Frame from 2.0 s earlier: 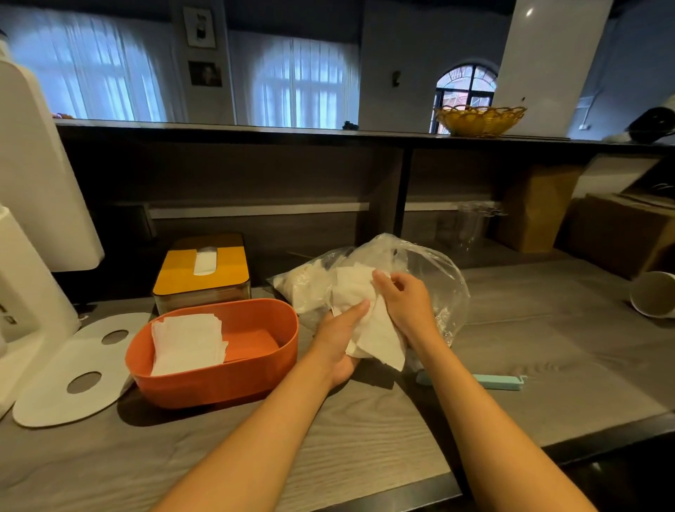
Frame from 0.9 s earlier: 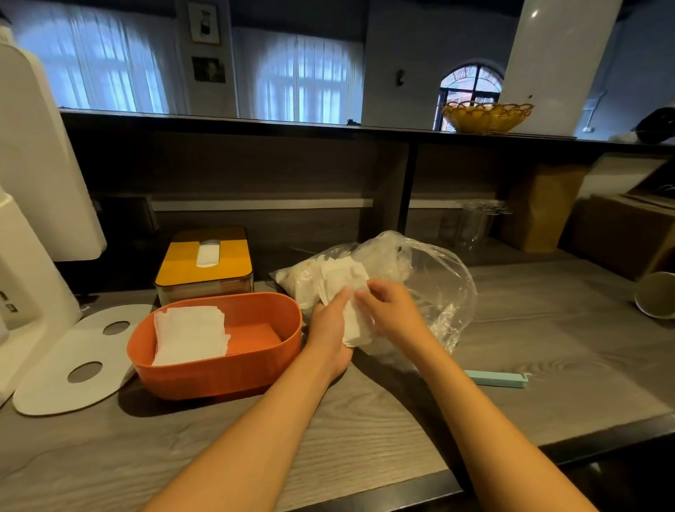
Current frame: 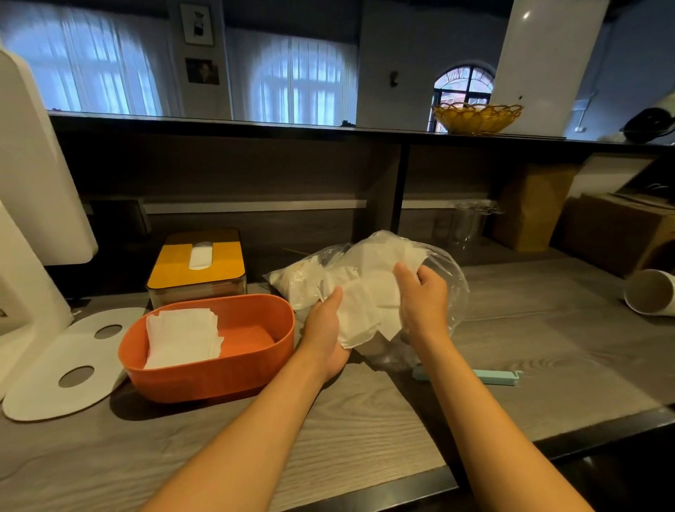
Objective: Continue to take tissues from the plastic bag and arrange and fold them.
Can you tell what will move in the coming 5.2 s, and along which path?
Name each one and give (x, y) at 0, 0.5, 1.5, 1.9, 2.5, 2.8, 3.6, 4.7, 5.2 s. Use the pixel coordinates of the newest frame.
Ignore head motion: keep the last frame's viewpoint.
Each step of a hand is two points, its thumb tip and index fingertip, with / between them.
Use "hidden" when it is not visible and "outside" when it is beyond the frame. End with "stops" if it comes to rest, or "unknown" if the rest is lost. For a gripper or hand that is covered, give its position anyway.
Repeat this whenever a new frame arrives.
stack of white tissues: (364, 302) (359, 308) (361, 306) (339, 302) (358, 307) (359, 305) (360, 315) (341, 300) (342, 300)
left hand: (341, 288)/(355, 286) (342, 275)/(364, 283) (356, 290)/(370, 288) (329, 280)/(355, 283) (312, 274)/(353, 279) (323, 272)/(358, 280) (343, 290)/(368, 288) (334, 282)/(345, 280) (347, 296)/(341, 293)
right hand: (399, 265)/(392, 280) (356, 290)/(361, 303) (387, 257)/(381, 251) (352, 289)/(347, 294) (390, 263)/(380, 270) (378, 288)/(386, 267) (373, 282)/(375, 256) (369, 288)/(361, 289) (358, 289)/(360, 293)

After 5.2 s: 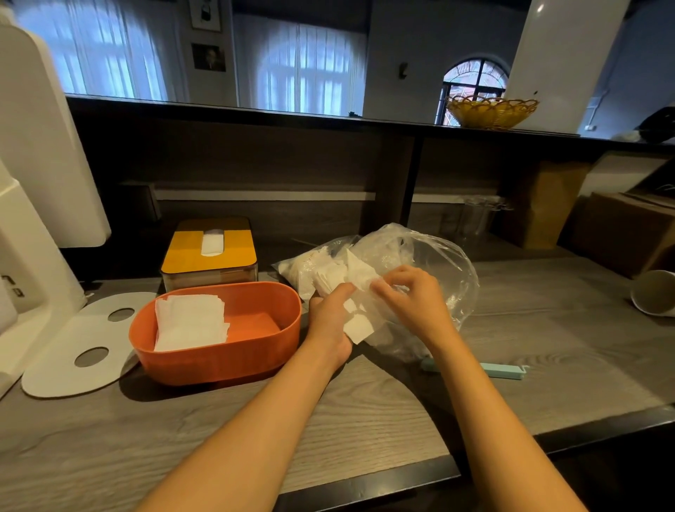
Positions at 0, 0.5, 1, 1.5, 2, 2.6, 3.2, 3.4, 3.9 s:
stack of white tissues: (352, 290) (352, 287) (360, 288) (361, 291) (363, 293) (371, 303) stops
left hand: (357, 287)/(350, 283) (351, 287)/(345, 281) (355, 285)/(343, 278) (332, 269)/(353, 269) (361, 279)/(354, 276) (330, 266)/(371, 275) (349, 274)/(368, 276) (344, 268)/(374, 277) (371, 290)/(366, 273)
right hand: (369, 280)/(370, 284) (393, 286)/(385, 284) (374, 284)/(375, 281) (387, 280)/(378, 284) (400, 285)/(395, 289) (397, 270)/(387, 263) (418, 257)/(419, 244) (383, 277)/(384, 258) (381, 282)/(382, 280)

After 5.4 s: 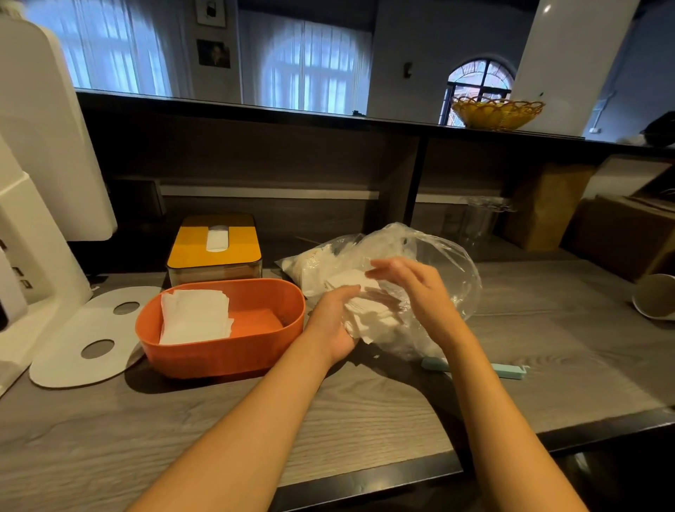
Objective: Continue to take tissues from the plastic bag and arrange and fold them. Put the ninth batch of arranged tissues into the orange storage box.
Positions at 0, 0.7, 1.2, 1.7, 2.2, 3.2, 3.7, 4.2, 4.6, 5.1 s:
stack of white tissues: (364, 304) (392, 302) (347, 345) (350, 357) (350, 365) (346, 380) (314, 340) (265, 285) (262, 278) (270, 306)
left hand: (360, 288)/(377, 286) (380, 314)/(375, 292) (330, 344)/(318, 318) (316, 329)/(324, 328) (315, 329)/(320, 329) (320, 338)/(340, 362) (293, 326)/(290, 313) (248, 290)/(243, 272) (237, 274)/(234, 282) (255, 292)/(242, 292)
right hand: (388, 261)/(371, 259) (417, 299)/(425, 275) (360, 347)/(368, 327) (376, 332)/(379, 328) (376, 331)/(372, 340) (357, 328)/(350, 367) (327, 335)/(320, 319) (265, 252)/(270, 259) (263, 267)/(265, 252) (294, 259)/(306, 248)

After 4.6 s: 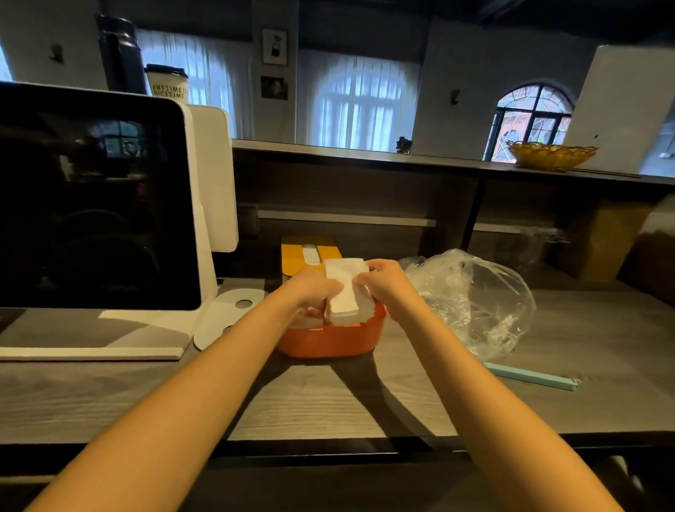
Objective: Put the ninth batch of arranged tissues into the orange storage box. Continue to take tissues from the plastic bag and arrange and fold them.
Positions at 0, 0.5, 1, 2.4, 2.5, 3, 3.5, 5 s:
stack of white tissues: (347, 289) (349, 312) (353, 316) (344, 318) stops
clear plastic bag: (466, 301) (466, 301) (466, 301) (462, 302) (462, 303) (467, 313) (472, 304) (479, 309)
left hand: (338, 284)/(333, 290) (345, 299)/(332, 299) (360, 280)/(353, 296) (420, 289)/(408, 286) (427, 286)/(408, 286) (404, 286)/(411, 300) (417, 285)/(418, 305) (460, 283)/(429, 295)
right hand: (357, 280)/(356, 269) (376, 276)/(384, 267) (396, 276)/(387, 285) (437, 307)/(444, 309) (441, 296)/(439, 303) (426, 306)/(417, 325) (448, 296)/(453, 320) (470, 280)/(454, 288)

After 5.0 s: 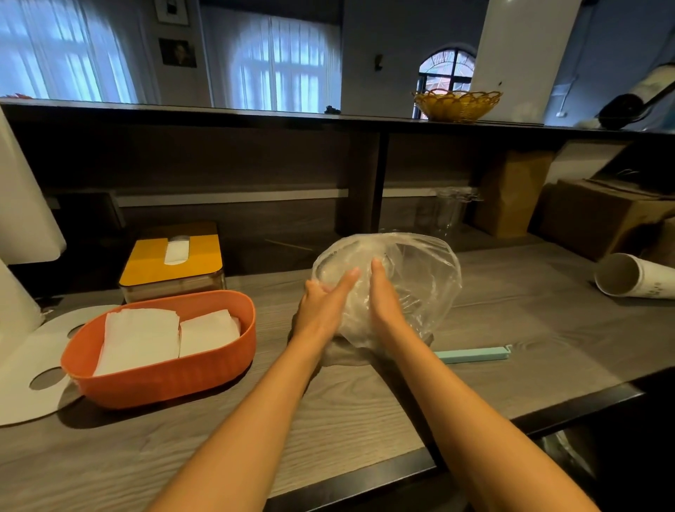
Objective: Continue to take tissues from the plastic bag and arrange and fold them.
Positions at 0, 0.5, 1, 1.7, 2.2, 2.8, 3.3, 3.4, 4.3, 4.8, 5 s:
clear plastic bag: (384, 290) (371, 292) (385, 291) (370, 289) (370, 288) (382, 294) (366, 299) (366, 298) (389, 313) (343, 272) (336, 262)
bunch of white tissues: hidden hidden hidden hidden hidden (375, 276) (364, 280) (364, 277) (391, 264) (401, 198) (396, 197)
left hand: (358, 263)/(333, 279) (335, 290)/(329, 281) (358, 275)/(343, 267) (337, 276)/(333, 275) (319, 270)/(328, 276) (364, 255)/(345, 259) (307, 269)/(315, 275) (317, 264)/(319, 273) (344, 200)/(369, 230) (288, 198)/(275, 208) (295, 198)/(298, 205)
right hand: (374, 256)/(363, 267) (362, 259)/(349, 269) (363, 266)/(362, 271) (347, 266)/(342, 268) (352, 266)/(357, 269) (351, 280)/(354, 268) (373, 281)/(377, 283) (376, 289)/(378, 282) (370, 290)/(375, 253) (390, 184)/(405, 177) (382, 188)/(392, 180)

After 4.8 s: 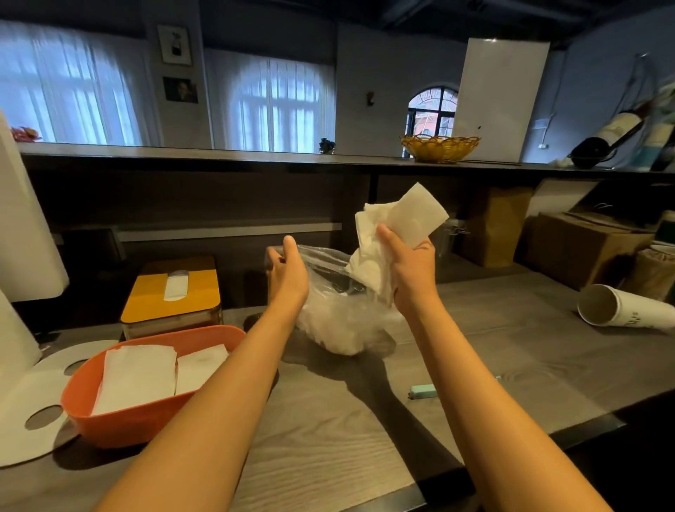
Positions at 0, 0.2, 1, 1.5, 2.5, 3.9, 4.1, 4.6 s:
clear plastic bag: (335, 306) (329, 297) (315, 285) stops
bunch of white tissues: (388, 239) (384, 238) (336, 317) (325, 322) (325, 324) (333, 320) (332, 319) (331, 325)
left hand: (284, 238)/(271, 246) (290, 238)/(293, 242) (338, 312)/(340, 313) (325, 320)/(332, 317) (332, 320)/(332, 314) (339, 321)/(335, 303) (329, 309)/(335, 303) (304, 304)/(333, 300)
right hand: (378, 227)/(391, 219) (371, 230)/(380, 221) (338, 295)/(330, 298) (349, 300)/(343, 318) (329, 299)/(333, 309) (341, 282)/(339, 284) (343, 284)/(339, 282) (374, 264)/(368, 255)

